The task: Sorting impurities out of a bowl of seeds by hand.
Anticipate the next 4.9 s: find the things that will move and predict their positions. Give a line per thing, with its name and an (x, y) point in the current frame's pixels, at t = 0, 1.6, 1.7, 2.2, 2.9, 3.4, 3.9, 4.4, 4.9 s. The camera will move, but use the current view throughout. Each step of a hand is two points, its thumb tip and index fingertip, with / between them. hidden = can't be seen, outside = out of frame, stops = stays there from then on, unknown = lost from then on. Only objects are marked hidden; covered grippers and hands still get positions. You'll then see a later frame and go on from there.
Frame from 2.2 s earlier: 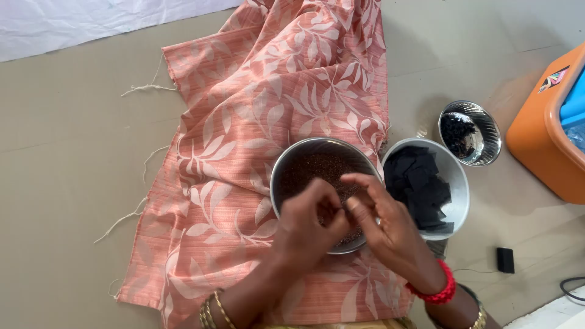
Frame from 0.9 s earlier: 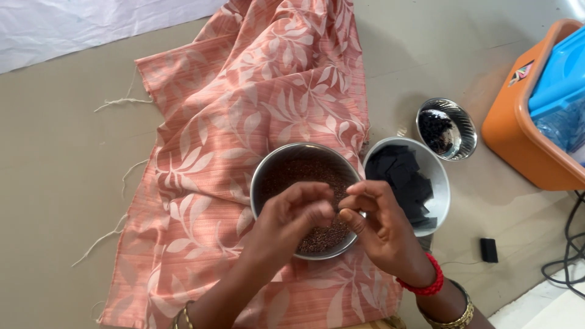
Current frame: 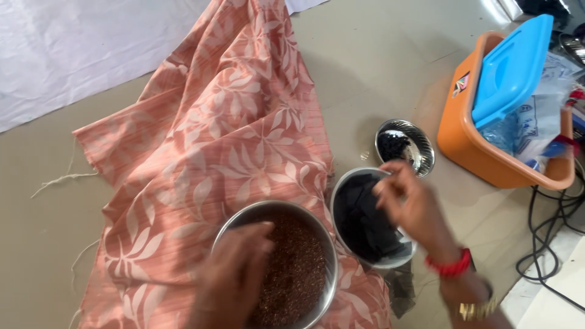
small black fabric piece: hidden hidden hidden hidden hidden (352, 183) (286, 234) (242, 262) (269, 267)

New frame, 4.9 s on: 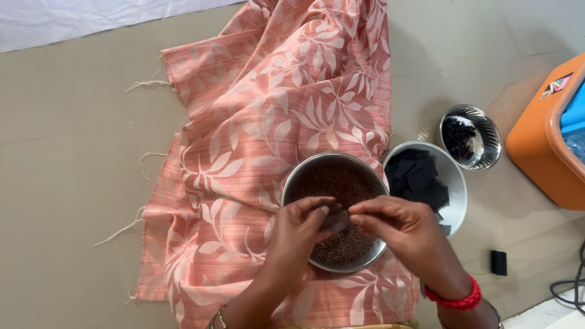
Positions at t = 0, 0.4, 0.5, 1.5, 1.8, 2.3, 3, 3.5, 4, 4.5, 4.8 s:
small black fabric piece: (335, 218) (335, 222) (336, 223) (337, 226) (336, 227) (341, 224) (342, 222) (343, 220) (339, 221) (345, 224) (345, 225)
left hand: (325, 206)/(335, 203) (328, 212)/(342, 207) (328, 213)/(343, 207) (330, 219)/(345, 217) (334, 223)/(348, 221) (336, 224)/(350, 223) (334, 227)/(337, 223) (335, 230)/(336, 220) (336, 227)/(334, 213) (337, 229)/(337, 221) (338, 227)/(342, 222)
right hand: (360, 220)/(352, 212) (359, 225)/(346, 208) (358, 225)/(347, 209) (352, 239)/(344, 227) (347, 232)/(340, 222) (350, 222)/(346, 215) (351, 230)/(344, 217) (347, 230)/(341, 215) (348, 226)/(342, 217) (355, 226)/(344, 220) (355, 226)/(344, 222)

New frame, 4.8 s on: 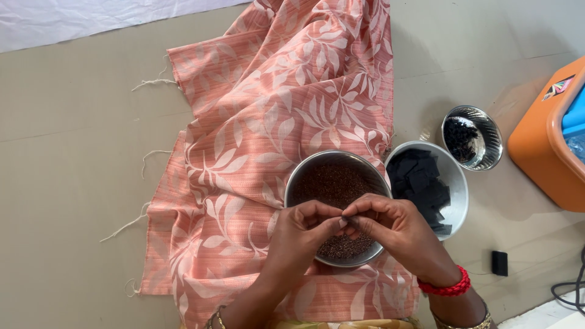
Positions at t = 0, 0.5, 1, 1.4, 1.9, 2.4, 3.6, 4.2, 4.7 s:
small black fabric piece: (347, 219) (346, 216) (344, 224) (354, 218) (348, 216) (360, 214) hidden hidden (360, 214)
left hand: (340, 221)/(344, 216) (342, 222)/(343, 218) (342, 224)/(341, 218) (350, 227)/(351, 217) (343, 222)/(343, 215) (351, 225)/(351, 219) (356, 237)/(352, 232) (347, 228)/(340, 217) (352, 218)/(354, 203)
right hand: (357, 221)/(346, 217) (354, 220)/(348, 217) (354, 232)/(346, 224) (360, 219)/(354, 217) (356, 227)/(348, 211) (363, 224)/(364, 221) (359, 218)/(357, 211) (367, 238)/(346, 213) (370, 223)/(367, 198)

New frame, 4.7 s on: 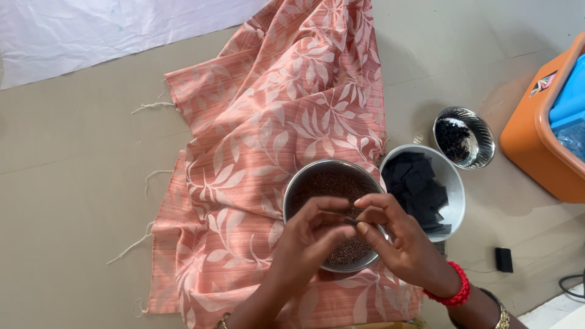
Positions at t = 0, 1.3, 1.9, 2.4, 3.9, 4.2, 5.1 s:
small black fabric piece: (352, 221) (361, 232) hidden hidden hidden hidden hidden
small black fabric piece: hidden hidden hidden hidden hidden (440, 179) (302, 221)
left hand: (343, 226)/(345, 211) (353, 238)/(355, 233) (336, 227)/(339, 213) (337, 227)/(341, 218) (336, 229)/(338, 220) (338, 229)/(340, 220) (295, 212)/(297, 213)
right hand: (362, 229)/(358, 206) (370, 237)/(362, 212) (465, 164)/(477, 152) (417, 188)/(422, 183) (420, 178)/(422, 178) (440, 177)/(438, 173) (341, 193)/(340, 174)

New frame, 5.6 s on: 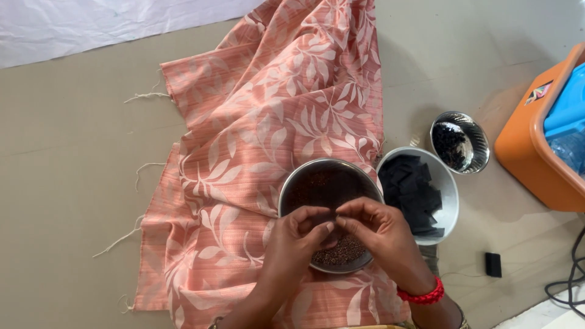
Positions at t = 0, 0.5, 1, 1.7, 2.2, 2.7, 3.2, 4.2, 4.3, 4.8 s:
left hand: (328, 222)/(333, 216) (310, 215)/(319, 209) (326, 223)/(335, 219) (328, 222)/(337, 218) (332, 226)/(339, 222) (330, 226)/(338, 219) (325, 221)/(332, 214) (326, 221)/(335, 220) stops
right hand: (342, 222)/(337, 214) (343, 239)/(334, 229) (350, 229)/(345, 220) (352, 237)/(347, 224) (349, 230)/(344, 222) (340, 232)/(344, 222) (362, 224)/(359, 213) (346, 237)/(344, 230) (347, 231)/(343, 227) (347, 227)/(345, 223)

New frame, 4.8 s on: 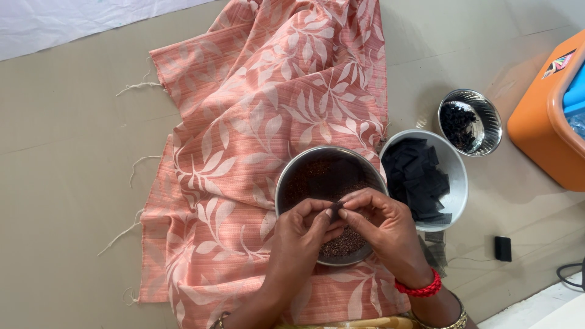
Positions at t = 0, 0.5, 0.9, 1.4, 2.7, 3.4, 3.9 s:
small black fabric piece: (335, 210) (338, 209) (340, 215) (337, 214) (349, 219) stops
left hand: (327, 210)/(339, 208) (330, 215)/(336, 207) (332, 218)/(335, 212) (335, 217)/(333, 210) (337, 225)/(341, 218) (340, 221)/(338, 216) (342, 225)/(344, 218)
right hand: (347, 214)/(345, 210) (349, 214)/(348, 206) (352, 219)/(344, 211) (346, 219)/(342, 212) (354, 221)/(347, 213) (351, 231)/(342, 219) (357, 228)/(352, 222)

